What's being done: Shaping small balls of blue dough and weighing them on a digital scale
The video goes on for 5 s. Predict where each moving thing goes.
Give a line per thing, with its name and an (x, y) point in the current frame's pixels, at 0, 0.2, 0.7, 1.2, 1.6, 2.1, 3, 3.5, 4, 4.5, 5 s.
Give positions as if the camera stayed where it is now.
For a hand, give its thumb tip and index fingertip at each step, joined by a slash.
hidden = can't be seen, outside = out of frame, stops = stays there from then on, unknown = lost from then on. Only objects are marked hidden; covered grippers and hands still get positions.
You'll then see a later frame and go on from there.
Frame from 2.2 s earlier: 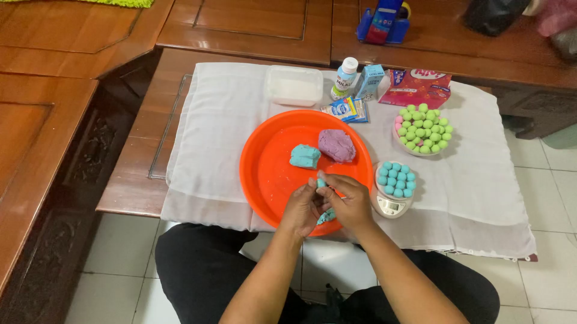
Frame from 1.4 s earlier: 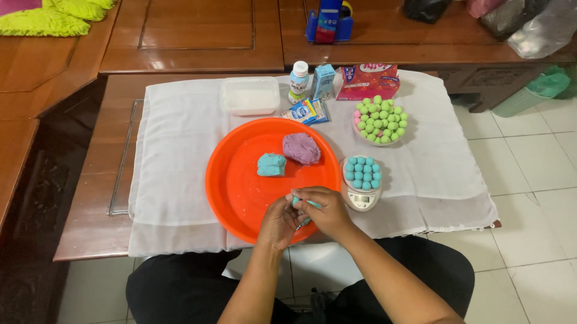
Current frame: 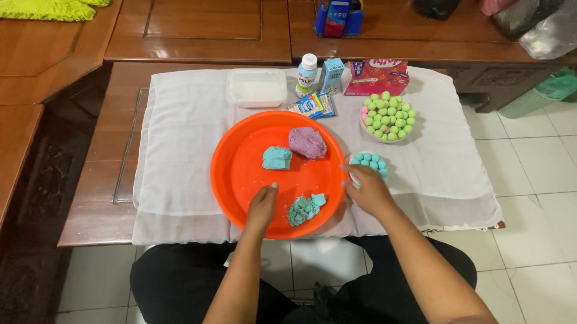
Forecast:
small blue dough ball: (318, 199) (315, 198) (300, 199) (283, 200) hidden hidden hidden (288, 202) (296, 198) hidden hidden
left hand: (275, 186)/(277, 191) (291, 188)/(288, 192) (283, 175)/(298, 190) (276, 182)/(285, 191) (276, 180)/(281, 195) (282, 187)/(289, 204) (287, 187)/(294, 203) (271, 177)/(300, 192) (290, 183)/(298, 202) (292, 193)/(295, 204) (281, 184)/(290, 202)
right hand: (346, 185)/(343, 169) (320, 201)/(315, 191) (293, 201)/(293, 192) (306, 196)/(304, 190) (297, 199)/(309, 198) (303, 203)/(305, 199) (304, 200)/(305, 200) (296, 211)/(294, 197) (297, 204)/(296, 195) (313, 201)/(310, 194) (306, 202)/(301, 205)

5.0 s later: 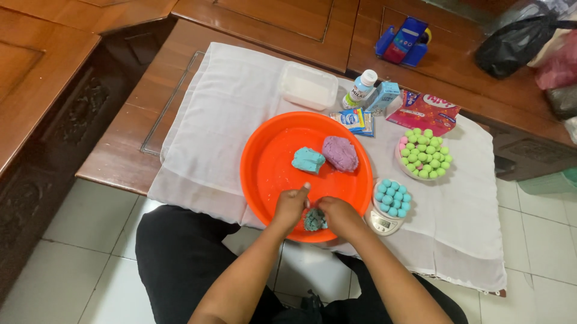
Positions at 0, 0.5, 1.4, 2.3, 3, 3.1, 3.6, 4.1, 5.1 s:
left hand: (306, 185)/(309, 205) (288, 173)/(294, 187) (248, 159)/(256, 177) (295, 184)/(303, 193) (306, 190)/(312, 197) (304, 194)/(311, 196) (300, 184)/(306, 192) (302, 184)/(303, 203) (299, 192)/(304, 186)
right hand: (326, 210)/(319, 211) (317, 203)/(321, 204) (291, 197)/(284, 194) (319, 205)/(323, 202) (320, 199)/(322, 197) (322, 198)/(325, 195) (325, 200)/(328, 197) stops

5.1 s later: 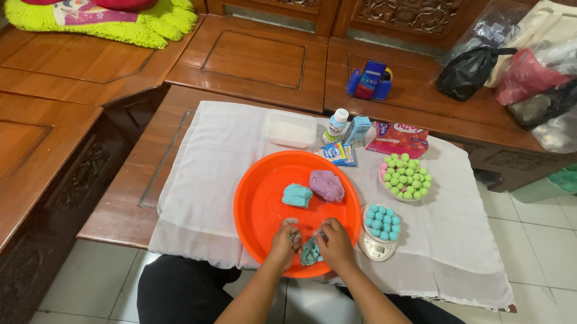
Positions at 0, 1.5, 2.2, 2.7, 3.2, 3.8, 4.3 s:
small blue dough ball: (293, 237) (298, 232) (309, 235) hidden hidden (297, 230) (293, 232)
left hand: (292, 229)/(296, 221) (298, 222)/(302, 220) (305, 221)/(314, 234) (297, 219)/(301, 238) (303, 231)/(305, 220) (292, 214)/(301, 226) (290, 216)/(297, 231)
right hand: (318, 236)/(319, 233) (317, 232)/(319, 231) (312, 243)/(311, 235) (323, 242)/(318, 237) (319, 248)/(321, 244) (315, 241)/(325, 248) (334, 222)/(327, 220)

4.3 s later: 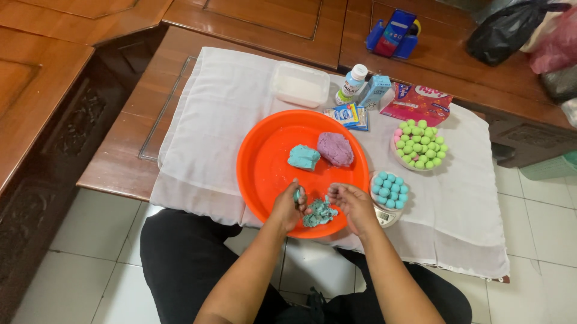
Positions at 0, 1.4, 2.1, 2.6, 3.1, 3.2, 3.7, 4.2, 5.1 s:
small blue dough ball: (297, 194) (298, 191) (301, 197) (307, 188) (311, 196) (314, 198) hidden hidden (308, 195)
left hand: (295, 178)/(301, 194) (295, 178)/(303, 180) (306, 188)/(306, 175) (307, 178)/(308, 174) (308, 176)/(318, 195) (314, 181)/(320, 197) (318, 186)/(322, 203) (302, 192)/(306, 175) (302, 175)/(315, 190)
right hand: (341, 187)/(334, 185) (317, 199)/(316, 198) (320, 209)/(317, 203) (325, 197)/(325, 193) (318, 199)/(320, 191) (318, 203)/(318, 194) (321, 202)/(321, 198) (327, 213)/(326, 209) (312, 205)/(312, 187)

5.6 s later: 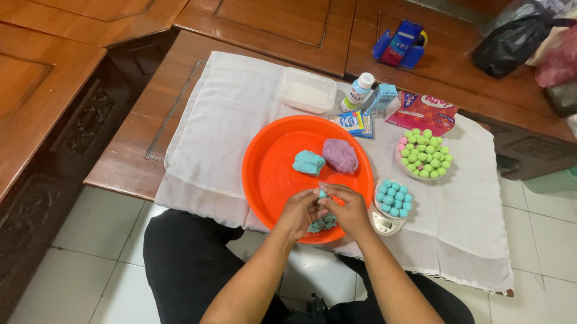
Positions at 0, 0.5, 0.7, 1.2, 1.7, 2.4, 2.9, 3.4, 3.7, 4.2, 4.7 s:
left hand: (317, 190)/(318, 194) (316, 187)/(319, 195) (315, 188)/(317, 195) (313, 180)/(317, 190) (320, 188)/(321, 194) (317, 185)/(319, 193) (316, 182)/(321, 192) (315, 183)/(320, 191) (314, 174)/(322, 187) (315, 179)/(321, 186) (318, 182)/(321, 191)
right hand: (320, 202)/(322, 191) (320, 196)/(318, 187) (319, 196)/(317, 189) (317, 194)/(317, 182) (320, 195)/(321, 187) (318, 195)/(320, 186) (319, 194)/(319, 186) (321, 193)/(323, 185) (323, 189)/(326, 173) (320, 192)/(320, 182) (319, 193)/(320, 184)

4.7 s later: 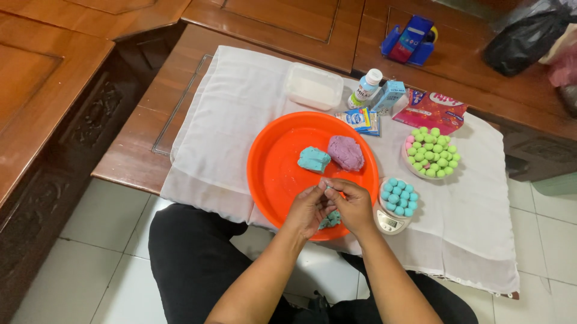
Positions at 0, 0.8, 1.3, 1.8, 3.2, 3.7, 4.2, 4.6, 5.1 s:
small blue dough ball: (326, 187) (333, 190) (330, 188) (325, 188) (326, 193) (399, 192) (415, 206) hidden hidden
left hand: (324, 181)/(326, 190) (328, 182)/(330, 190) (320, 176)/(325, 191) (319, 182)/(325, 190) (318, 183)/(326, 192) (340, 221)/(331, 204) (328, 211)/(320, 198) (334, 197)/(327, 193) (331, 201)/(324, 209)
right hand: (324, 191)/(325, 182) (327, 196)/(332, 184) (327, 195)/(333, 176) (329, 192)/(329, 184) (323, 198)/(327, 184) (389, 198)/(396, 186) (406, 213)/(410, 192) (370, 212)/(368, 196) (341, 224)/(338, 219)

